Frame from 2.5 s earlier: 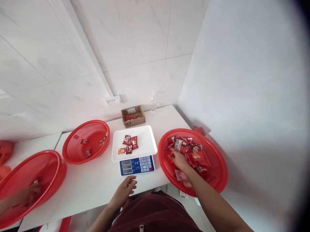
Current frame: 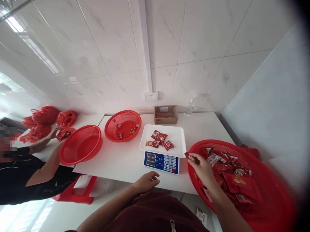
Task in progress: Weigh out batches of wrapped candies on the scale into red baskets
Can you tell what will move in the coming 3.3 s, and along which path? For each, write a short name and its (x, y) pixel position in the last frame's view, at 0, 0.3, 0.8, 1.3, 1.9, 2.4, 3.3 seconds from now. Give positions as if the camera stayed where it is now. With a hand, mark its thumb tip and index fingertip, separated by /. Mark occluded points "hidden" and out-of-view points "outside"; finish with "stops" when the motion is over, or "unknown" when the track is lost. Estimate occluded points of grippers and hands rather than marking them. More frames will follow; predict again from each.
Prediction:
red wrapped candy: (191, 157) (168, 154) (162, 145) (158, 145) hidden hidden (159, 151)
left hand: (160, 181)/(160, 177) (150, 176)/(151, 174) (137, 165)/(138, 166) (134, 160)/(136, 160) (128, 156)/(131, 157) (124, 156)/(127, 157) (107, 152)/(121, 134)
right hand: (189, 159)/(188, 155) (167, 155)/(166, 152) (163, 150)/(163, 144) (157, 145)/(159, 140) (144, 145)/(147, 138) (149, 142)/(152, 136) (157, 145)/(165, 140)

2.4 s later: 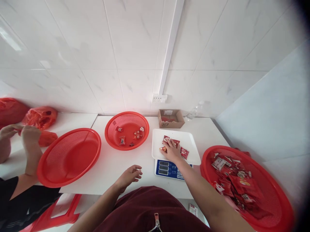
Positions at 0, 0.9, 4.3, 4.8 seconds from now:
red plastic basket: (127, 131) (127, 131) (127, 131) (79, 163)
red plastic basket: (69, 157) (69, 157) (103, 129) (124, 137)
left hand: (143, 170)/(142, 170) (142, 175)/(147, 145) (121, 138)/(118, 136) (109, 163)/(101, 152)
right hand: (161, 149)/(163, 142) (174, 153)/(179, 147) unknown

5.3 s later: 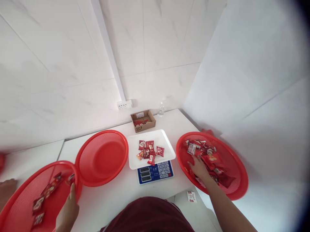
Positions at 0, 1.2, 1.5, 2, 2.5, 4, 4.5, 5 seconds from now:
red plastic basket: (41, 198) (25, 194) stops
red plastic basket: (102, 158) (105, 163) (105, 165) (104, 167) (103, 168) (95, 172) stops
red candy with white ends: hidden (155, 140) (106, 158) (106, 158) (106, 158) (106, 158) (106, 158) (116, 171)
bunch of red candy packets: (146, 148) (146, 148) (146, 146) (146, 148) (138, 145) (107, 174) (107, 174) (113, 176)
left hand: (76, 203)/(72, 184) (110, 193)/(113, 184) (110, 194)/(114, 184) (104, 196)/(110, 189) (105, 198)/(110, 191) (98, 204)/(101, 197) (103, 187)/(105, 176) (117, 173)/(118, 164)
right hand: (190, 161)/(191, 155) (149, 139)/(150, 137) (131, 152)/(133, 142) (147, 150)/(146, 145) (136, 141)/(139, 139) (138, 142)/(140, 142) (115, 173)/(116, 164) (115, 190)/(117, 179)

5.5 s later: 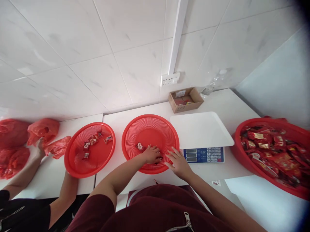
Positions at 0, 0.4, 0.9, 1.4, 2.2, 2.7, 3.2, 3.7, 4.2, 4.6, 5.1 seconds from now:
red candy with white ends: (156, 148) (154, 150) (152, 153) (145, 148) stops
bunch of red candy packets: (155, 158) (147, 156) (146, 155) (138, 153) stops
small orange-red candy: hidden hidden hidden hidden (253, 137) (197, 125) stops
small orange-red candy: hidden hidden hidden hidden hidden (212, 135) (206, 130) (188, 134) (182, 135) stops
long red candy bar: hidden hidden hidden hidden hidden (223, 135) (221, 136) (215, 129) (214, 132) stops
large flat red candy packet: hidden hidden hidden hidden hidden hidden hidden hidden hidden outside (216, 131)
left hand: (162, 161)/(163, 158) (146, 152)/(146, 142) (150, 162)/(153, 150) (164, 145)/(157, 135) (191, 156)/(189, 146) (179, 162)/(177, 151) unknown
right hand: (165, 162)/(164, 156) (164, 168)/(162, 158) (160, 169)/(157, 160) (253, 154)/(259, 147) (253, 139)/(253, 139) (219, 130)/(218, 128) (224, 129)/(222, 125) (198, 141)/(193, 133) (264, 158)/(277, 151) outside (235, 125)/(227, 126)

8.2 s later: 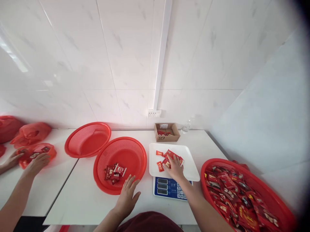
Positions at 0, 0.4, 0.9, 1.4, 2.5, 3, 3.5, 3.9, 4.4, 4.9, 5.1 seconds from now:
red plastic basket: (88, 139) (88, 139) (88, 139) (88, 139) (102, 142) (127, 158) (126, 162) (126, 162) (127, 163) (126, 167) (126, 166)
red plastic basket: (120, 165) (119, 165) (117, 185) (89, 197) (52, 198) (52, 198) (58, 195) (67, 174) stops
small dark red candy: (167, 162) (167, 163) (167, 166) (167, 166) (167, 166) (167, 166) (167, 166) (167, 167) (167, 166) (150, 166) (143, 166)
left hand: (137, 192)/(139, 181) (132, 191)/(134, 180) (89, 185)/(91, 172) (69, 174)/(77, 163) (117, 159)/(125, 151) (113, 188)/(119, 177) (91, 191)/(91, 177) (97, 176)/(100, 162) (135, 189)/(139, 179) (127, 200)/(135, 189) (127, 200)/(135, 190)
right hand: (164, 163)/(167, 156) (158, 162)/(160, 153) (161, 165)/(164, 156) (156, 165)/(156, 157) (165, 174)/(170, 168) (178, 166)/(179, 160) (174, 169)/(172, 163) (169, 170)/(168, 167) (170, 165)/(168, 162) (164, 170)/(161, 165) (166, 168)/(162, 164)

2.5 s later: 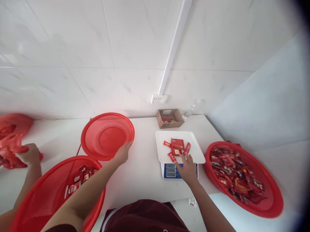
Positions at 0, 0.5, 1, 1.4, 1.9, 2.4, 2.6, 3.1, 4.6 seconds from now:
red plastic basket: (108, 136) (134, 149) (134, 152) (134, 152) (134, 153) (134, 157) stops
red plastic basket: (57, 197) (57, 197) (64, 195) (71, 175) stops
small orange-red candy: (167, 144) (167, 144) (167, 144) (167, 144) (167, 144) (167, 144) (167, 144) (165, 142) (133, 169)
small orange-red candy: (171, 157) (171, 157) (171, 157) (171, 157) (171, 157) (170, 154) (171, 152) (146, 157) (146, 157)
large flat red candy packet: (177, 144) (177, 144) (177, 144) (177, 144) (177, 144) (177, 144) (177, 144) (177, 144) (189, 142)
small dark red candy: (176, 152) (176, 152) (176, 152) (176, 154) (175, 152) (159, 154) (152, 155) (134, 157) (134, 157)
left hand: (124, 151)/(131, 141) (126, 180)/(129, 168) (101, 186)/(98, 171) (106, 171)/(107, 155) (149, 179)/(151, 167) (143, 189)/(148, 178) (142, 190)/(147, 178) (141, 190)/(147, 176) (144, 188)/(148, 176)
right hand: (176, 160)/(178, 154) (187, 151)/(186, 146) (183, 155)/(180, 149) (179, 156)/(177, 153) (180, 152)/(176, 148) (174, 156)/(170, 152) (175, 154)/(170, 151) (164, 147)/(160, 141) (192, 142)/(190, 144)

